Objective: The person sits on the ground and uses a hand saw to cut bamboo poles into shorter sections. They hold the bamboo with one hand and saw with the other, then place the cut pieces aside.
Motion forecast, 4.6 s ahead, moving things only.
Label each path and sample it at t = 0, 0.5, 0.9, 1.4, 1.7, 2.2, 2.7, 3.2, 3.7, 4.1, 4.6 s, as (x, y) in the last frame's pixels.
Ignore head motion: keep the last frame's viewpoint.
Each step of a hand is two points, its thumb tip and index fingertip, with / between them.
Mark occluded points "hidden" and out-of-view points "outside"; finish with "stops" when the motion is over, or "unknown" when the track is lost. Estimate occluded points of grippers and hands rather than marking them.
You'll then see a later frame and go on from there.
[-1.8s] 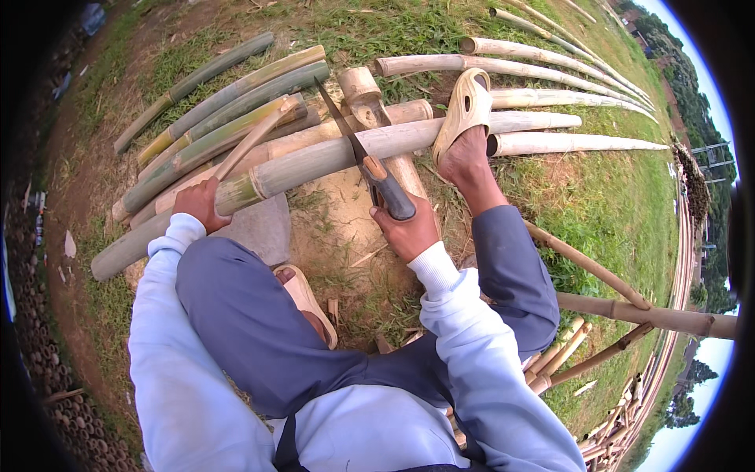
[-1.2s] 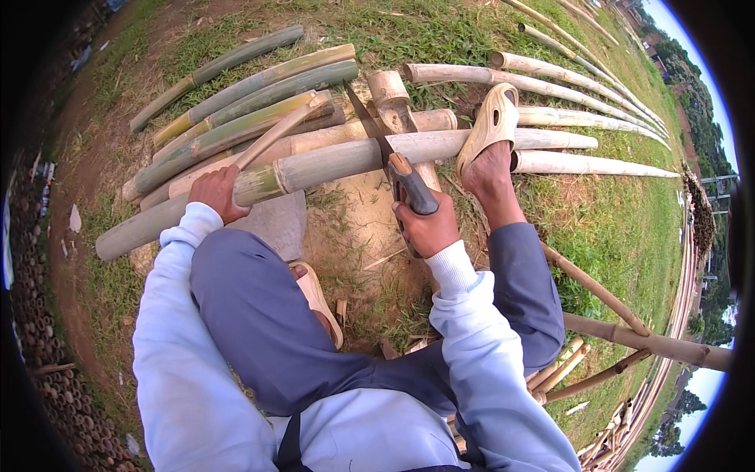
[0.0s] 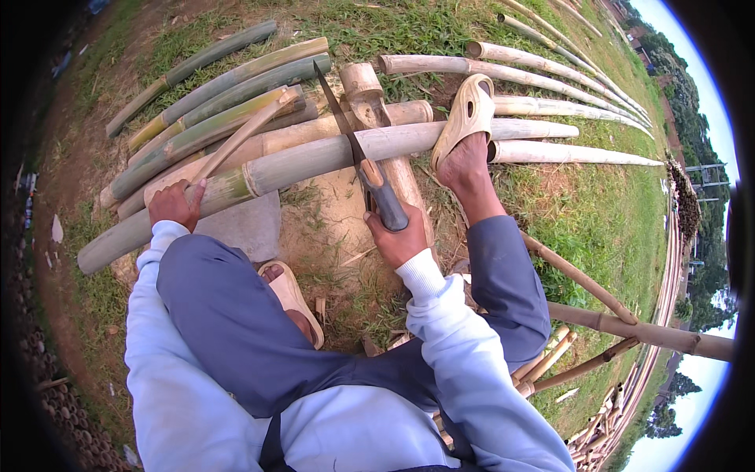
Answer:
hand saw with grey and orange handle: (357, 153) (362, 156) (395, 260) (385, 241) (364, 180) (383, 243) (388, 254) (366, 192) (355, 149) (379, 240) (392, 267)
long pale bamboo pole: (478, 130) (472, 133) (454, 135) (459, 134) stops
right hand: (369, 226)/(376, 224) (377, 222)/(386, 227) (421, 352)/(426, 344) (405, 331)/(408, 316) (391, 255)/(394, 252) (404, 327)/(407, 305) (409, 350)/(411, 326) (380, 266)/(385, 257) (367, 215)/(374, 215) (400, 323)/(400, 305) (413, 361)/(414, 344)

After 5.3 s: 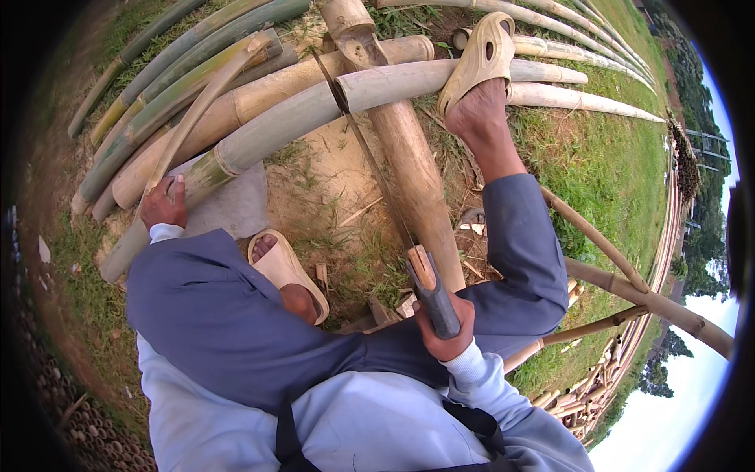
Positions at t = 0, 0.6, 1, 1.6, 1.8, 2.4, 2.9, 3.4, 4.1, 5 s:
hand saw with grey and orange handle: (392, 201) (406, 224) (420, 231) (478, 189) (534, 188) (664, 306) (622, 262) (517, 204) hidden (563, 200)
short grey-green bamboo section: (208, 173) (211, 176) (194, 186) (170, 71) (178, 20) stops
left hand: (178, 178)/(169, 181) (189, 173)/(176, 177) (173, 179)/(160, 183) (152, 50)/(135, 51) (175, 115)/(163, 108) (161, 173)/(160, 159) (204, 211)/(187, 178) (338, 116)/(329, 70) (341, 104)/(330, 84) (320, 103)/(308, 80)
right hand: (414, 298)/(413, 279) (430, 316)/(431, 307) (466, 337)/(469, 324) (496, 354)/(502, 341) (519, 359)/(524, 354) (615, 367)/(627, 357) (575, 282)/(579, 271) (448, 217)/(460, 208) (526, 97)/(526, 91) (459, 80)/(457, 76)

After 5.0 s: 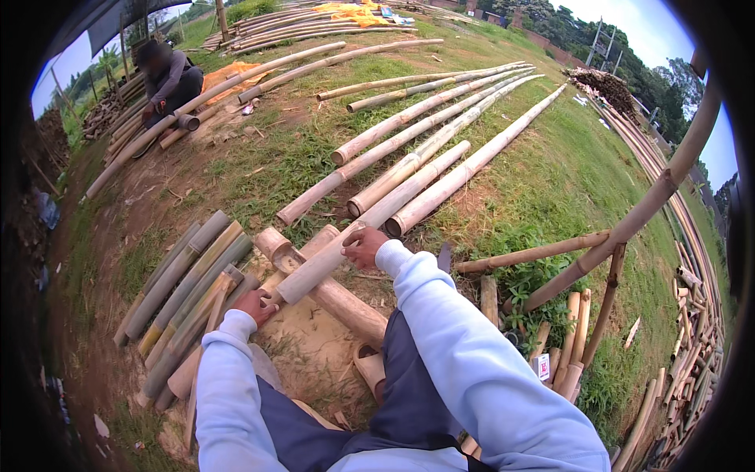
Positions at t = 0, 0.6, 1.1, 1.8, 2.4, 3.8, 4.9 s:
left hand: (277, 308)/(267, 297) (272, 309)/(264, 297) (267, 308)/(261, 296) (265, 309)/(260, 296) stops

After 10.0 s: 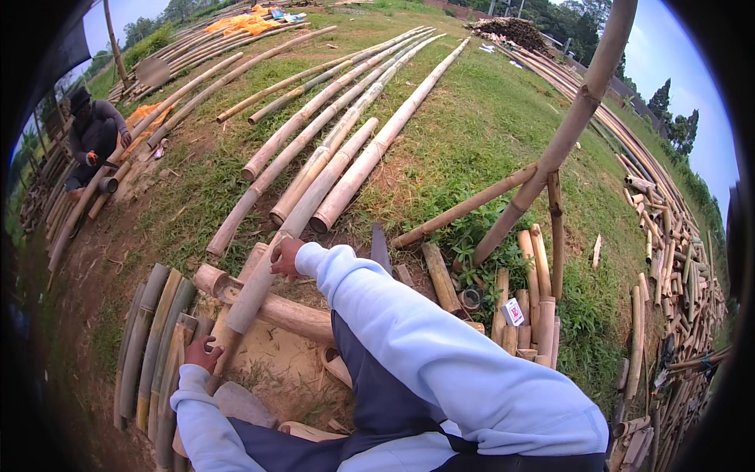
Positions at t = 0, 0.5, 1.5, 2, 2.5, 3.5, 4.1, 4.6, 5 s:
long pale bamboo pole: (298, 219) (303, 217) (303, 218) (303, 220) (303, 221) (300, 220) (316, 203) (254, 261) (225, 333)
left hand: (222, 348)/(214, 339) (224, 346)/(215, 337) (223, 346)/(214, 337) (223, 347)/(214, 337) (223, 348)/(214, 338) (278, 275)/(261, 261) (293, 269)/(271, 256) (227, 328)/(208, 312) (196, 428)/(171, 404)
right hand: (272, 271)/(276, 262) (274, 270)/(279, 263) (275, 269)/(279, 262) (276, 269)/(280, 261) (276, 270)/(280, 265) (333, 180)/(332, 162) (263, 265)/(249, 225) (246, 248)/(240, 214) (239, 254)/(234, 226)

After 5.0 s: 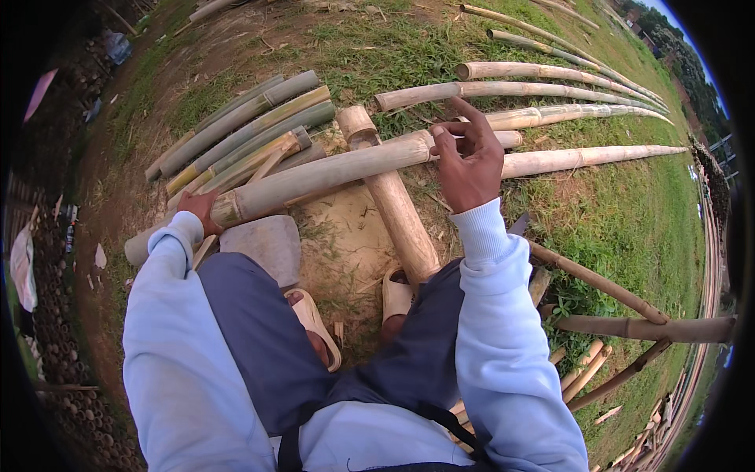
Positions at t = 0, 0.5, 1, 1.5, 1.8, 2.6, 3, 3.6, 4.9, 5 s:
long pale bamboo pole: (328, 173) (325, 185) (325, 222) (296, 240) (292, 245) (282, 232) (277, 232) (279, 226) (288, 221) (291, 221)
thin split bamboo strip: (250, 184) (250, 184) (250, 184) (240, 215) (237, 228) (220, 226) (225, 235) (225, 225) (233, 225) (235, 223)
left hand: (220, 231)/(217, 193) (226, 255)/(220, 222) (221, 289)/(214, 261) (226, 284)/(213, 258) (228, 283)/(213, 255) (226, 272)/(206, 254) (223, 266)/(203, 254) (222, 265)/(203, 256) (218, 256)/(201, 256) (218, 254)/(200, 256)
right hand: (438, 128)/(453, 100) (420, 150)/(426, 118) (319, 176)/(310, 163) (279, 181)/(268, 161) (292, 194)/(284, 181) (306, 190)/(298, 177) (297, 204)/(288, 199) (281, 202)/(273, 187) (283, 211)/(285, 192) (284, 211)/(287, 193)

